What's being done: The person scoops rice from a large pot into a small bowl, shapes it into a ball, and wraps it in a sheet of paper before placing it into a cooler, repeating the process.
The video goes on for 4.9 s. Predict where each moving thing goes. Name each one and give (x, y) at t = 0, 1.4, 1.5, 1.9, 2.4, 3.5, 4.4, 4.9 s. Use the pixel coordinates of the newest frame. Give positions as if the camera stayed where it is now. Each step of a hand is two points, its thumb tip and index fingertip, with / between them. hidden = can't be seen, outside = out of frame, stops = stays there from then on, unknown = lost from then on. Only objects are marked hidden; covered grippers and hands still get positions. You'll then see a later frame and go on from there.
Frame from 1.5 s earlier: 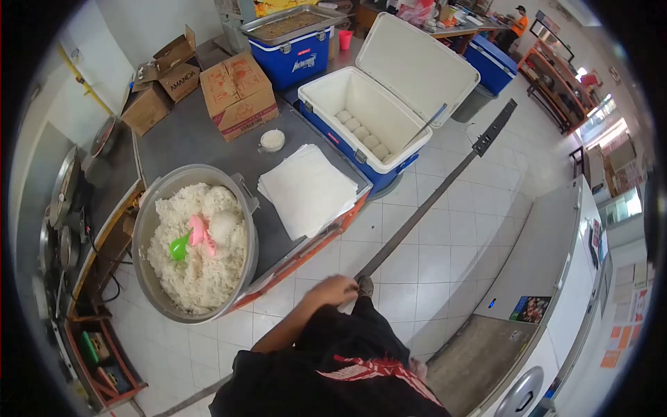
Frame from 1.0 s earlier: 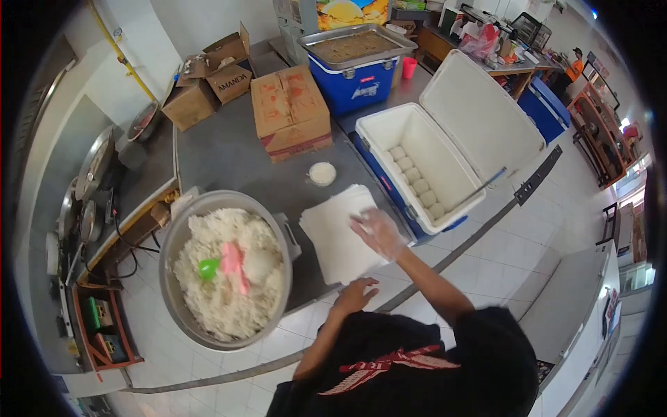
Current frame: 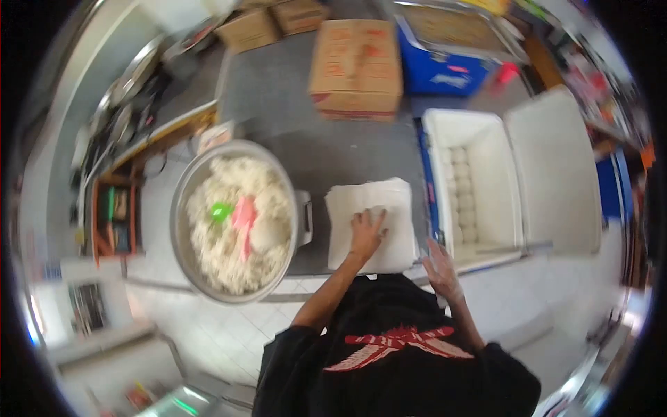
small white bowl: (373, 218) (207, 283) (209, 284) (209, 290) (184, 295) (191, 246) (182, 239) (178, 240)
green rice scoop: (219, 212) (220, 215) (220, 218) (225, 230) hidden (190, 230) (178, 230) (177, 244)
left hand: (389, 230)/(382, 212) (191, 283)/(197, 274) (192, 285)/(199, 276) (191, 292)/(198, 283) (167, 301)/(173, 290) (170, 252)/(175, 241) (161, 246)/(163, 233) (162, 243)/(163, 228)
right hand: (424, 262)/(429, 242) (220, 207)/(225, 203) (219, 212)/(225, 207) (224, 228)/(229, 229) (241, 227)/(242, 226) (197, 237)/(185, 222) (183, 242)/(176, 237) (187, 256)/(177, 250)

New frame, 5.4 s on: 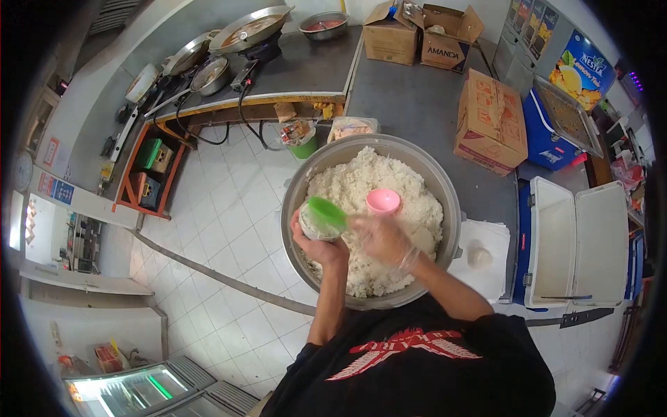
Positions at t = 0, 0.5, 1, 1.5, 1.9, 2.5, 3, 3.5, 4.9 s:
small white bowl: (318, 222) (292, 231) (400, 221) (479, 211) (480, 200) stops
green rice scoop: (327, 213) (312, 202) (335, 210) (351, 215) stops
left hand: (296, 221)/(303, 207) (298, 229)/(305, 217) (408, 206)/(404, 195) (464, 294)/(461, 287) (457, 297)/(463, 285) (459, 295)/(461, 292) (460, 293)/(462, 290) (468, 293)/(468, 282) (458, 285)/(456, 283)
right hand: (355, 228)/(343, 220) (348, 220)/(345, 223) (382, 249)/(387, 209) (480, 213)/(484, 194) (487, 210)/(493, 193) (497, 284)/(501, 275) (497, 282)/(499, 275) (498, 281)/(500, 274) (496, 275)/(494, 276)

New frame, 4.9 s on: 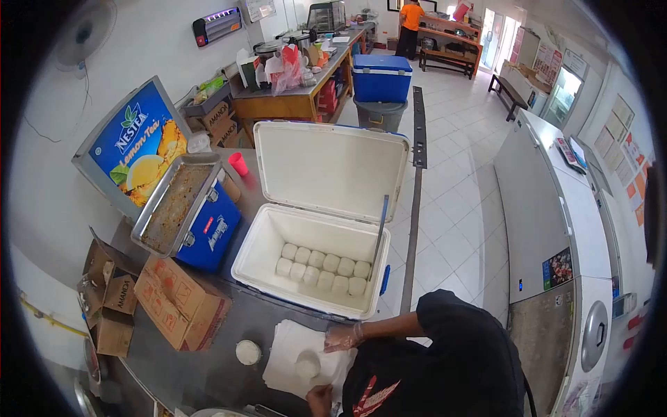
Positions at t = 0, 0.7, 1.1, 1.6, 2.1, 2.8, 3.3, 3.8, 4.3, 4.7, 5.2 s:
white wrapping paper sheet: (306, 361) (305, 361) (314, 368) (313, 371) (305, 369) (315, 373) (317, 370) (317, 370) (313, 370) (291, 396) (292, 395)
molded rice ball: (307, 365) (307, 365) hidden hidden hidden (315, 373) (318, 370) (318, 370) (314, 370) (292, 395) (294, 394)
left hand: (330, 389)/(330, 388) (331, 399)/(327, 393) (306, 391)/(311, 391) (301, 388)/(309, 392) (296, 374)/(284, 370) (322, 391)/(320, 387) (323, 387)/(320, 382) (322, 384)/(320, 381) (310, 382)/(308, 380) (282, 407)/(279, 404) (274, 405)/(257, 405)
right hand: (326, 354)/(330, 348) (345, 347)/(340, 346) (320, 341)/(328, 339) (320, 378)/(310, 375) (307, 373)/(294, 366) (319, 360)/(315, 359) (329, 357)/(327, 357) (326, 359)/(322, 357) (314, 357)/(312, 357) (270, 371)/(283, 375) (285, 390)/(265, 376)

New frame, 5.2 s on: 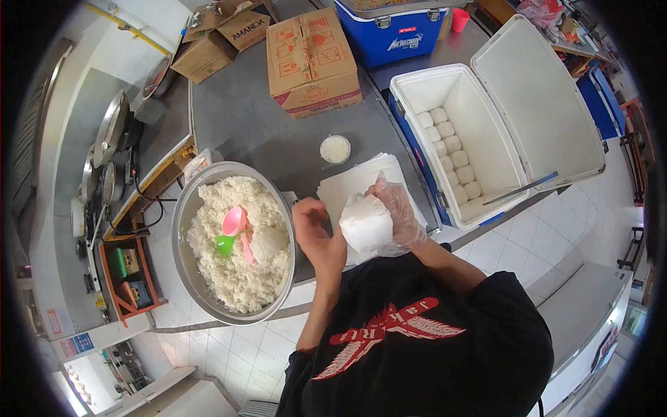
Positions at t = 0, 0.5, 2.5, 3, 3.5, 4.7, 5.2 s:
small white bowl: (335, 150) (335, 150) (335, 150) (332, 155) (375, 212) (209, 327) (232, 301)
green rice scoop: (225, 245) (225, 245) (225, 245) (225, 245) (225, 245) (211, 247) (198, 245)
white wrapping paper sheet: (366, 222) (354, 227) (426, 130) (437, 142) (437, 142) hidden hidden
molded rice ball: (366, 222) (354, 227) (426, 131) hidden hidden hidden hidden
left hand: (340, 216)/(328, 201) (335, 198)/(348, 199) (383, 204)/(379, 190) (362, 200)/(360, 197) (387, 207)/(378, 198) (196, 333)/(195, 320) (217, 308)/(219, 296)
right hand: (361, 211)/(361, 182) (354, 205)/(356, 204) (419, 125)/(417, 123) (329, 171)/(315, 151) (412, 211)/(413, 185) (218, 244)/(216, 244) (199, 241)/(195, 236)

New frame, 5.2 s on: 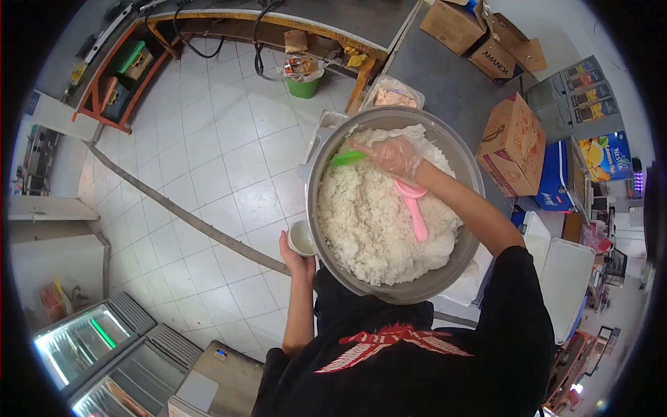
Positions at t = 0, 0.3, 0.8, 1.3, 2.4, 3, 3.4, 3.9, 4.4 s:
small white bowl: (302, 238) (305, 241) (303, 241) (315, 248) (386, 194) (374, 199) (381, 191) (384, 195) (378, 206)
green rice scoop: (348, 157) (354, 198) hidden hidden (410, 171) (363, 184) (374, 173) (368, 174) (369, 166)
left hand: (281, 232)/(298, 222) (284, 234)/(302, 224) (284, 236)/(300, 226) (307, 240)/(318, 221) (369, 190)/(376, 172) (361, 190)/(373, 177) (358, 186)/(373, 169) (361, 185)/(378, 172) (350, 201)/(365, 183)
right hand: (369, 161)/(362, 150) (362, 189)/(382, 195) (396, 230)/(400, 228) (428, 211)/(417, 206) (458, 216)/(448, 201) (422, 222)/(411, 209) (430, 214)/(420, 199) stops

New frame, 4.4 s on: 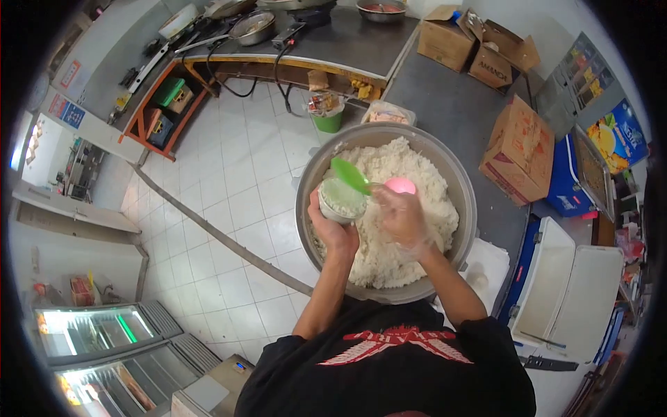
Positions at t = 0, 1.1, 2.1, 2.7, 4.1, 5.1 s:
small white bowl: (342, 200) (505, 223) stops
green rice scoop: (350, 175) (365, 201) stops
left hand: (313, 194)/(326, 180) (496, 303)/(495, 290) (469, 299)/(467, 298) (464, 299)/(460, 297) (457, 306)/(459, 303) (457, 276)/(449, 282)
right hand: (381, 200)/(369, 189) (499, 223)/(509, 206) (488, 312)/(487, 308) (488, 311)/(485, 310) (477, 323)/(479, 316) (496, 290)/(494, 292)

